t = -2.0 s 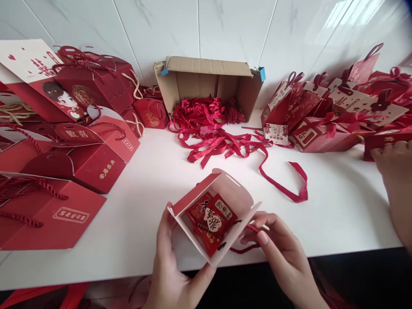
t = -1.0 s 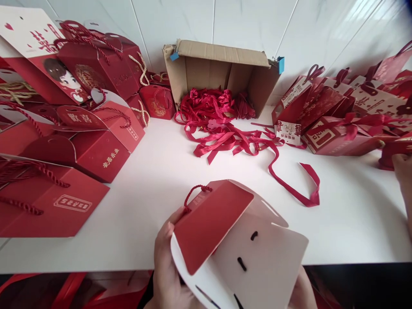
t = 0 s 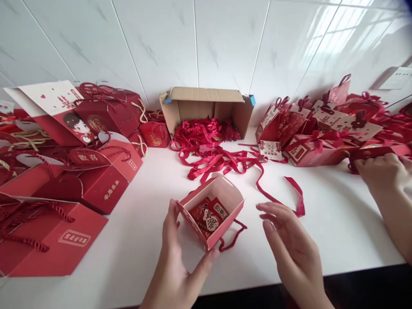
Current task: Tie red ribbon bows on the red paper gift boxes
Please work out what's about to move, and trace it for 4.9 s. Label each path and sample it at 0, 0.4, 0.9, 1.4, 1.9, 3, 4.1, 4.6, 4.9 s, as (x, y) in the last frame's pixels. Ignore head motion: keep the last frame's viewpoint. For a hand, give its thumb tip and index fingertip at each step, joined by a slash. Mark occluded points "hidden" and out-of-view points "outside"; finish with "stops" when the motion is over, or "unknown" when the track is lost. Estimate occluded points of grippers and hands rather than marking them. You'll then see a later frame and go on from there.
red paper gift box with cord handles: (226, 246) (223, 219) (229, 224) (221, 213) (216, 208) (226, 214) (221, 217) (214, 221) (211, 209)
red satin ribbon: (278, 199) (278, 199) (278, 199) (278, 199) (278, 204) (267, 208) (249, 200) (226, 162) hidden
right hand: (265, 228)/(259, 212) (250, 216)/(251, 197) (250, 218)/(258, 214) (291, 180)/(296, 179) (295, 189)/(301, 192) (264, 213)/(257, 217) (263, 204)/(254, 211) (233, 165)/(224, 165) unknown

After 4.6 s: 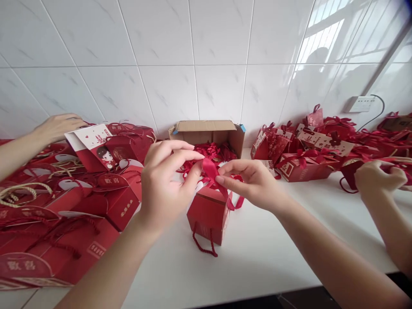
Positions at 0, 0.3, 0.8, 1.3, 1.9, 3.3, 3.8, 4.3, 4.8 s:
red paper gift box with cord handles: (209, 215) (210, 214) (210, 217) (210, 219) (215, 220) (215, 220) (215, 220) (215, 220) (222, 221)
red satin ribbon: (216, 176) (269, 160) (214, 194) (215, 199) (219, 198) (215, 199) (215, 199) (217, 200) (221, 204)
left hand: (198, 165)/(200, 159) (200, 201)/(188, 181) (203, 198)/(198, 192) (203, 199)/(199, 192) (203, 203)/(197, 183) (189, 196)/(189, 204) (171, 202)/(173, 201) (200, 194)/(191, 206) (201, 199)/(191, 211)
right hand: (220, 178)/(216, 178) (317, 102)/(307, 106) (215, 186)/(221, 194) (212, 194)/(215, 200) (208, 195)/(211, 200) (208, 189)/(208, 194) (240, 215)/(240, 210) (242, 205)/(239, 202) (242, 189)/(258, 202)

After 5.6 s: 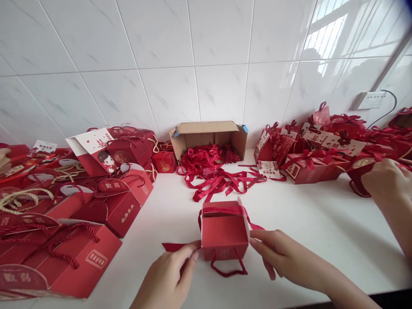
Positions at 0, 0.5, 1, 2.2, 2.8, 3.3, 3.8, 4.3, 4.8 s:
left hand: (198, 256)/(199, 270) (195, 259)/(192, 263) (198, 261)/(203, 257) (177, 230)/(176, 214) (149, 223)/(153, 218) (156, 175)/(153, 172) (199, 163)/(197, 158) (199, 169)/(195, 163) (190, 157)/(188, 159)
right hand: (253, 241)/(245, 250) (252, 220)/(244, 207) (256, 201)/(246, 191) (270, 197)/(263, 187) (271, 201)/(271, 193) (271, 171)/(263, 162) (261, 154)/(250, 149) (267, 147)/(261, 143) (266, 144)/(260, 140)

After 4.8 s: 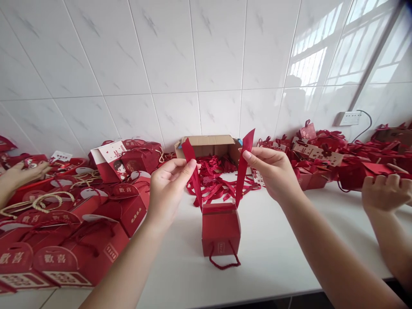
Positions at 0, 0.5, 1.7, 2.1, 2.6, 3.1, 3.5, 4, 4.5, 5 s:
red satin ribbon: (220, 207) (218, 206) (215, 183) (217, 178) (217, 185) (222, 208) (220, 213) stops
left hand: (196, 162)/(194, 164) (210, 162)/(209, 172) (214, 170)/(212, 177) (216, 178)/(218, 176) (191, 193)/(202, 176) (175, 248)/(170, 228) (167, 243)/(165, 232) (227, 232)/(222, 208) (211, 215)/(207, 199) (214, 220)/(205, 227)
right hand: (245, 154)/(243, 152) (231, 159)/(224, 155) (227, 172)/(215, 176) (225, 172)/(215, 169) (247, 179)/(245, 186) (276, 215)/(282, 228) (282, 217)/(280, 210) (227, 217)/(220, 207) (229, 217)/(227, 199) (231, 211)/(239, 214)

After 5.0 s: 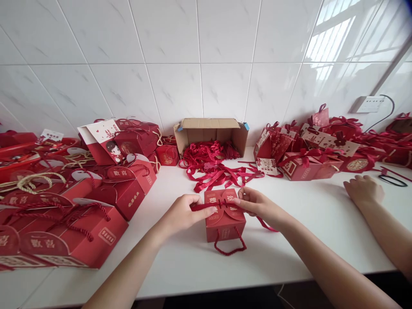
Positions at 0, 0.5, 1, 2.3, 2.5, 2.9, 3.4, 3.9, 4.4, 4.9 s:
red satin ribbon: (222, 203) (222, 203) (222, 202) (226, 186) (229, 186) (229, 202) (218, 199) (221, 200) (215, 196) (215, 198)
left hand: (216, 208)/(205, 215) (202, 205)/(197, 194) (198, 212)/(203, 210) (216, 145)/(213, 166) (222, 147)/(210, 171) (219, 181)/(210, 177) (210, 200)/(209, 205) (226, 196)/(221, 202) (210, 195)/(205, 201) (215, 201)/(212, 205)
right hand: (234, 200)/(242, 203) (248, 196)/(254, 194) (250, 202)/(243, 194) (247, 144)/(239, 161) (250, 143)/(242, 161) (258, 170)/(260, 170) (223, 220)/(213, 203) (221, 221)/(220, 210) (221, 221)/(211, 200) (220, 221)/(216, 208)

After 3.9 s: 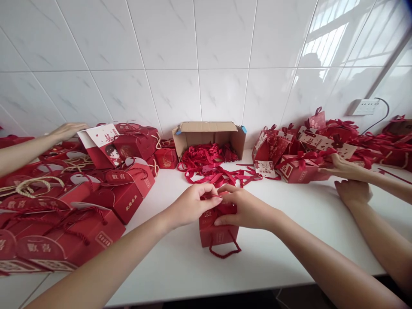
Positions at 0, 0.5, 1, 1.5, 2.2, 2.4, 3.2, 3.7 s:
red satin ribbon: (218, 203) (211, 198) (211, 201) (210, 201) (217, 206) (219, 207) (216, 185) (217, 184)
left hand: (222, 199)/(217, 205) (207, 198)/(202, 204) (211, 204)/(208, 208) (200, 204)/(198, 207) (196, 206)/(196, 209) (198, 199)/(196, 205) (210, 122)/(228, 110) (210, 121)/(231, 109)
right hand: (217, 224)/(216, 213) (218, 224)/(208, 203) (217, 224)/(213, 211) (217, 223)/(208, 201) (256, 184)/(264, 199) (267, 182)/(266, 192) (229, 119)/(219, 127) (231, 115)/(226, 126)

